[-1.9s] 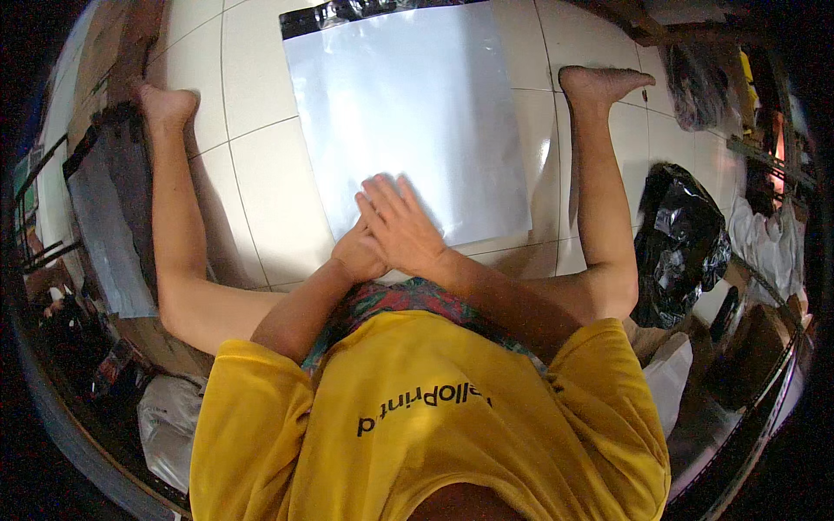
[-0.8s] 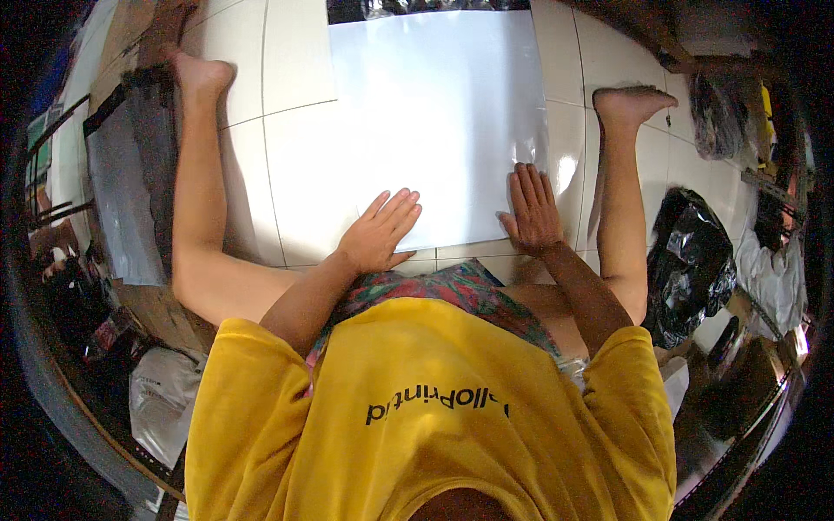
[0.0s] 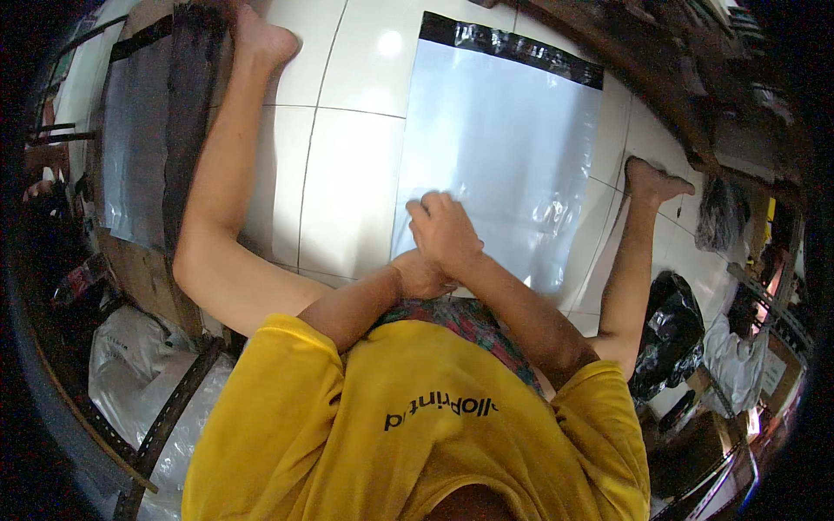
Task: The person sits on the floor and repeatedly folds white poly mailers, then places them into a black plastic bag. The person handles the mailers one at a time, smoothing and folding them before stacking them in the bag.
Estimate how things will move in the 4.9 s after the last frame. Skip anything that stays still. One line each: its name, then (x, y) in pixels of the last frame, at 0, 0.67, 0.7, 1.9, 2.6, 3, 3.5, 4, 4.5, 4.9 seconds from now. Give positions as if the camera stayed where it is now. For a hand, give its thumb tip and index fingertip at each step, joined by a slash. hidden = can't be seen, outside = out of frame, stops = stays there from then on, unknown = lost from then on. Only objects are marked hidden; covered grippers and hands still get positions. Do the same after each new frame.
left hand: (456, 294)/(474, 265) (452, 302)/(464, 274) (450, 302)/(459, 277) (444, 288)/(468, 256) (513, 272)/(532, 239) (549, 208)/(575, 184) (577, 126)/(594, 109) (559, 182)/(565, 166) (568, 134)/(571, 122) (558, 129)/(564, 120)
right hand: (414, 225)/(411, 208) (418, 250)/(390, 225) (418, 267)/(388, 242) (505, 241)/(545, 220) (489, 246)/(525, 216) (480, 249)/(517, 220) (478, 253)/(514, 224) (481, 250)/(518, 221) (484, 246)/(521, 218) unknown

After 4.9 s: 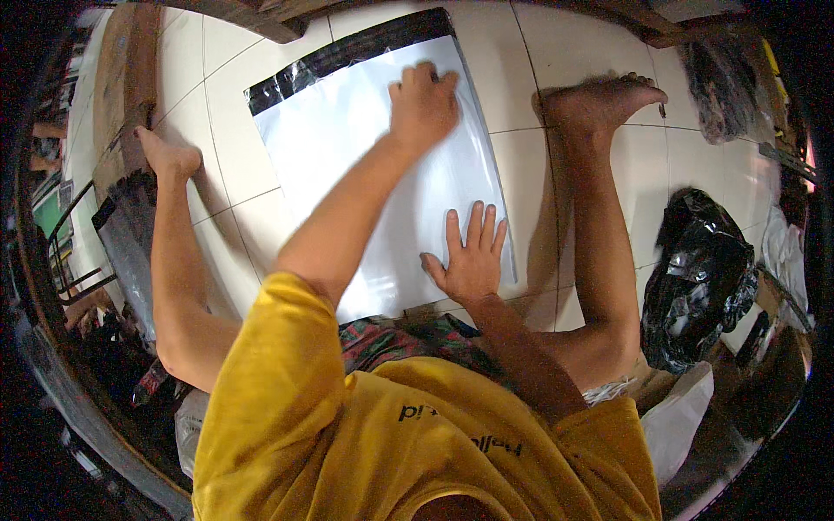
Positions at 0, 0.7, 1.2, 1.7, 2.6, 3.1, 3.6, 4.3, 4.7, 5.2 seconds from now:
left hand: (448, 97)/(451, 82) (444, 151)/(448, 126) (456, 194)/(462, 174) (392, 76)/(394, 60) (441, 301)/(443, 263) (446, 303)/(458, 275) (447, 300)/(461, 272) (447, 307)/(464, 276) (449, 290)/(458, 259) (452, 306)/(467, 276)

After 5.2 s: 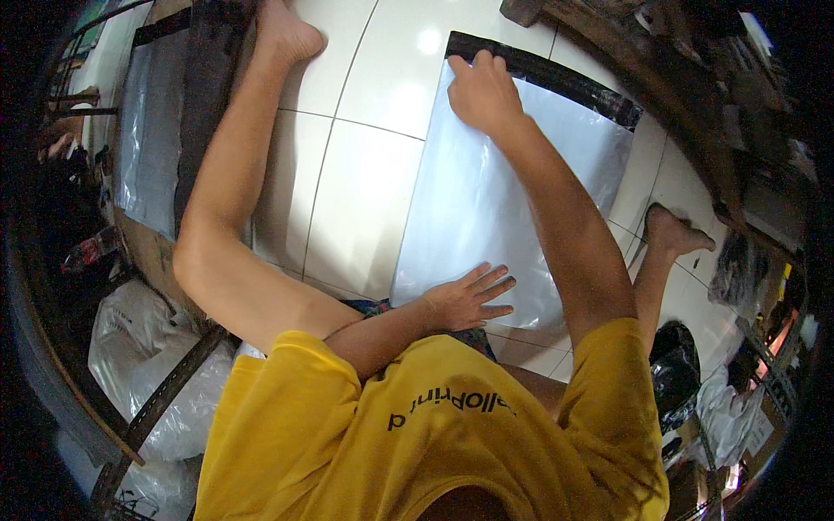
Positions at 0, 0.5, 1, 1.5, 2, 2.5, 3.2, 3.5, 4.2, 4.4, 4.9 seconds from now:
flat stack of white poly mailers: (508, 182) (508, 182) (508, 182) (511, 182) (514, 178) (523, 179) (483, 178) (485, 176) (468, 174) stops
left hand: (482, 328)/(510, 309) (488, 327)/(515, 310) (490, 333)/(516, 299) (428, 187)/(400, 170) (425, 168)/(405, 157) (442, 175)/(431, 159) (405, 112)/(409, 91) (411, 109)/(395, 81) (365, 219)/(337, 227) (362, 216)/(335, 224) (361, 218)/(361, 217)
right hand: (461, 82)/(457, 60) (438, 180)/(432, 164) (570, 138)/(587, 123) (579, 211)/(588, 209) (577, 205)/(587, 202) (588, 209)/(599, 192) (517, 236)/(532, 227) (554, 239)/(578, 232) (565, 118)/(578, 104) (565, 111)/(576, 98) (568, 119)/(568, 111)

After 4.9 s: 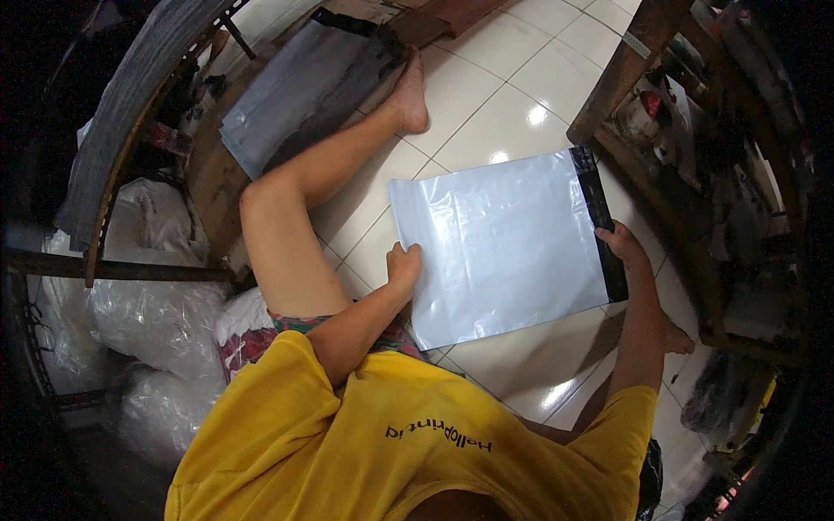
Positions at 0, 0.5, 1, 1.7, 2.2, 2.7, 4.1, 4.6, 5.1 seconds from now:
flat stack of white poly mailers: (508, 247) (516, 246) (491, 155) (151, 29) (136, 64) (153, 65) (143, 84) (134, 87) (128, 92)
left hand: (414, 246)/(409, 249) (424, 236)/(408, 233) (301, 124)/(320, 115) unknown
right hand: (597, 231)/(598, 228) (608, 228)/(615, 222) (689, 128)/(691, 113) unknown

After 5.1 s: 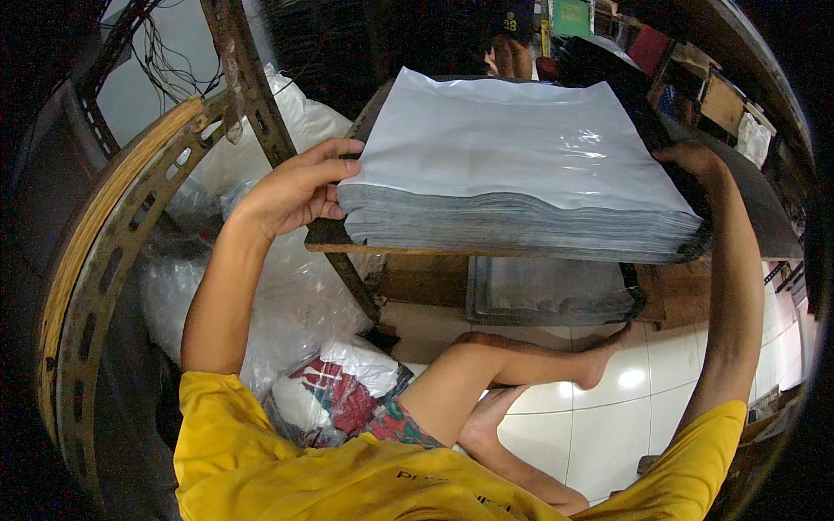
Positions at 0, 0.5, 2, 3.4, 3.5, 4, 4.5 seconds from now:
left hand: (352, 168)/(361, 152) (356, 177)/(363, 155) (345, 157)/(352, 127) (595, 385)/(604, 373) (599, 386)/(608, 375) (604, 422)/(613, 414) outside
right hand: (656, 157)/(656, 161) (652, 159)/(653, 160) (622, 192)/(633, 189) outside outside outside unknown

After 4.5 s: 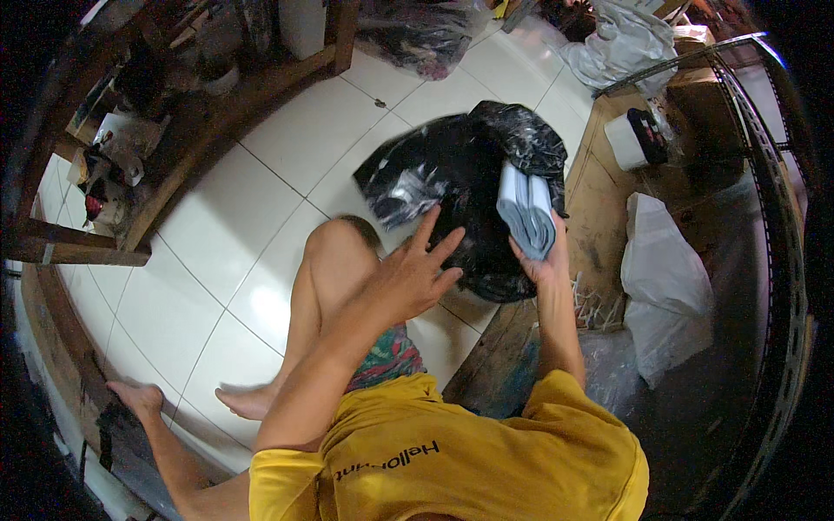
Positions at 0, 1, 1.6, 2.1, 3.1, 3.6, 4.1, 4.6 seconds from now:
black plastic bag: (456, 189) (197, 189) (215, 222) (615, 126) (606, 252) stops
rolled bundle of white poly mailers: (526, 211) (287, 387) (208, 423) (159, 424) (133, 443) (123, 443) (131, 441) (163, 407)
translucent plastic tie strip: hidden (290, 311) (211, 392) (155, 375) (200, 378) (187, 385) (318, 317) (477, 274)
left hand: (449, 270)/(446, 235) (229, 336)/(273, 284) (178, 430)/(177, 371) (140, 414)/(144, 374) (200, 415)/(129, 411) (142, 392)/(103, 386) (152, 405)/(102, 388) (141, 426)/(105, 406)
right hand: (554, 211)/(531, 209) (347, 188)/(390, 109) (289, 127)/(289, 102) (664, 191)/(668, 193) (201, 365)/(191, 351) (197, 380)/(210, 385) (390, 151)/(369, 136) (625, 237)/(619, 249)

